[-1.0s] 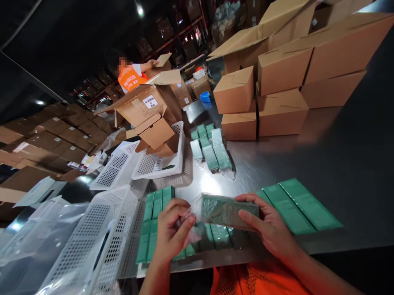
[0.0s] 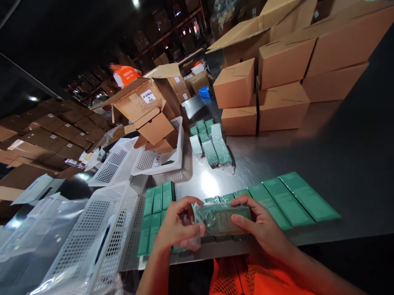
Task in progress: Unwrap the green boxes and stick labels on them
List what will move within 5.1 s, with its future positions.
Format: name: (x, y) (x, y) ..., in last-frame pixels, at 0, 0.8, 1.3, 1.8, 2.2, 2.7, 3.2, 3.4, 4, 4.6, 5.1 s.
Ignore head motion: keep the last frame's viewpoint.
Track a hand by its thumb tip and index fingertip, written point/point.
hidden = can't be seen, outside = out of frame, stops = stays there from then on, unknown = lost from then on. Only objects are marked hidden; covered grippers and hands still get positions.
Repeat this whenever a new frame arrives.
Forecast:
green box: (223, 220) (225, 222) (229, 206) (218, 218) (210, 245) (208, 239) (212, 215) (206, 209) (198, 222) (175, 188) (177, 193)
crumpled clear plastic wrap: (190, 240) (194, 243) (225, 240) (200, 239) (191, 243) (181, 246) hidden hidden hidden (197, 292) outside
left hand: (203, 225)/(203, 205) (208, 226)/(210, 211) (217, 213)/(198, 198) (190, 222)/(199, 196) (198, 215)/(194, 219) (178, 214)/(182, 226) (209, 213)/(204, 208) (203, 223)/(205, 204) (182, 222)/(187, 207) (200, 285)/outside (185, 249)/(190, 257)
right hand: (232, 212)/(232, 208) (236, 217)/(239, 214) (239, 206)/(244, 204) (230, 212)/(233, 211) (220, 228)/(220, 226) (218, 224)/(218, 220) (225, 215)/(227, 213) (218, 216)/(229, 217) (198, 190)/(199, 187) (175, 175)/(178, 176) (175, 185)/(176, 182)

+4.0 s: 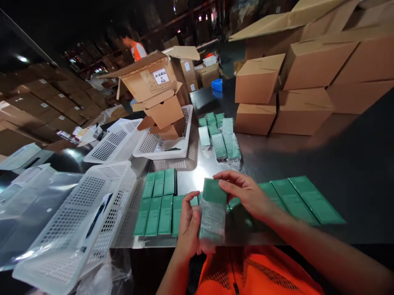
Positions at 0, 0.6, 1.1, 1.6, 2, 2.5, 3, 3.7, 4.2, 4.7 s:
green box: (213, 210) (180, 175) (180, 180) stops
green box: (231, 146) (231, 146) (231, 146) (231, 146) (231, 146) (218, 178) (208, 186) (210, 192) stops
crumpled clear plastic wrap: hidden (201, 276) (157, 275) (158, 266) (192, 260) (200, 215) (206, 219) stops
left hand: (195, 208)/(196, 195) (204, 269)/(185, 279) (185, 234)/(188, 242) (190, 234)/(187, 245) (192, 236)/(193, 235) (200, 187)/(194, 177) (189, 188)/(192, 185) (194, 192)/(191, 187) (193, 190)/(189, 185) (189, 192)/(184, 185)
right hand: (219, 178)/(215, 176) (181, 162)/(183, 164) (178, 173)/(179, 170) (191, 164)/(189, 155) (229, 150)/(235, 149) (218, 177)/(214, 170) (235, 177)/(233, 179) (274, 166)/(261, 172) (261, 192)/(251, 199) (256, 187)/(247, 189)

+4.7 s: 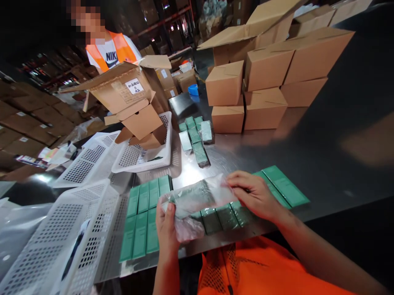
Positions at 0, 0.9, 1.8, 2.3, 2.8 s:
green box: (190, 198) (187, 209) (176, 181) stops
green box: (200, 153) (200, 153) (200, 153) (189, 153) (203, 162)
crumpled clear plastic wrap: (189, 229) (181, 233) outside (128, 282) (143, 257)
left hand: (170, 201)/(167, 195) (162, 209)/(166, 202) outside unknown
right hand: (231, 185)/(223, 188) (202, 212)/(204, 199) (171, 168)/(176, 168) (181, 164)/(181, 153) (207, 172)/(205, 154)

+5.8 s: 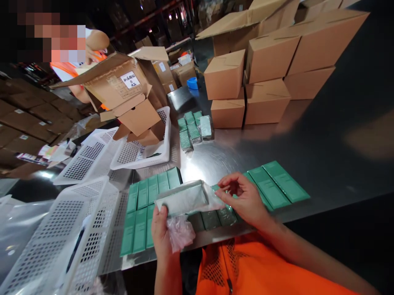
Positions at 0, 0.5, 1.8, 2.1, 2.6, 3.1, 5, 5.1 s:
green box: (183, 200) (186, 198) (190, 203) (188, 203) (193, 206) (204, 195) (185, 178) (185, 178)
green box: (185, 140) (185, 140) (185, 140) (185, 140) (185, 140) (185, 140) (190, 144) (192, 156)
crumpled clear plastic wrap: (180, 233) (184, 231) (186, 234) (184, 237) (184, 242) (178, 243) hidden (161, 258)
left hand: (164, 205)/(164, 201) (170, 205)/(166, 203) (172, 203)/(173, 202) (170, 209)/(169, 203) (171, 212)/(173, 208) (169, 217)/(174, 208) unknown
right hand: (217, 189)/(221, 185) (220, 184)/(229, 192) (225, 199)/(220, 203) (213, 204)/(210, 185) (213, 206)/(211, 187) (212, 195)/(215, 181) (189, 142)/(190, 142) (196, 154)/(193, 152)

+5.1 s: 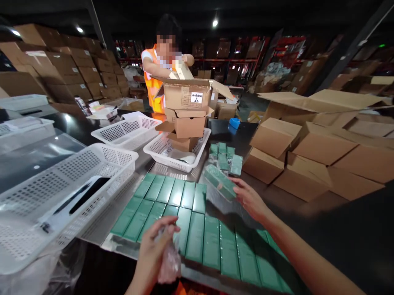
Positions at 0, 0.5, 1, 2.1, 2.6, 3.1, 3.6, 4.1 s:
green box: (220, 182) (213, 230) (216, 232) (220, 232) (217, 231) (223, 232) stops
crumpled clear plastic wrap: (169, 261) (202, 257) (201, 260) (199, 261) (198, 261) (208, 260) (205, 265) (205, 250)
left hand: (174, 224)/(175, 219) (207, 230)/(199, 215) (208, 236)/(201, 216) (204, 229)/(198, 213) (203, 229)/(196, 209) (213, 230)/(201, 207) (211, 231)/(200, 210) (206, 215)/(195, 211)
right hand: (232, 185)/(225, 180) (242, 226)/(235, 219) (255, 222)/(251, 237) (287, 265)/(275, 265) (290, 249)/(279, 254) (307, 247)/(280, 258) (252, 255)/(251, 242) (247, 251)/(253, 232)

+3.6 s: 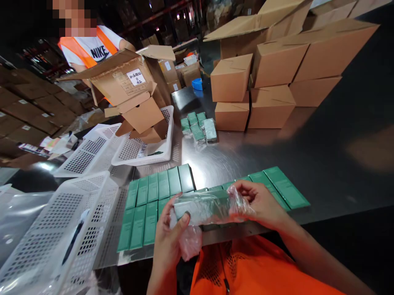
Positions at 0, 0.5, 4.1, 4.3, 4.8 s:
green box: (202, 207) (204, 205) (197, 173) stops
green box: (210, 129) (210, 129) (198, 141) (193, 176) (193, 199)
crumpled clear plastic wrap: (190, 242) (185, 231) hidden hidden hidden
left hand: (187, 211)/(178, 195) (173, 202)/(171, 199) (96, 287)/outside (162, 219)/(160, 201) (185, 202)/(180, 196)
right hand: (228, 212)/(229, 198) (223, 210)/(231, 187) (190, 160)/(196, 146) (198, 196)/(193, 182) (215, 200)/(216, 196)

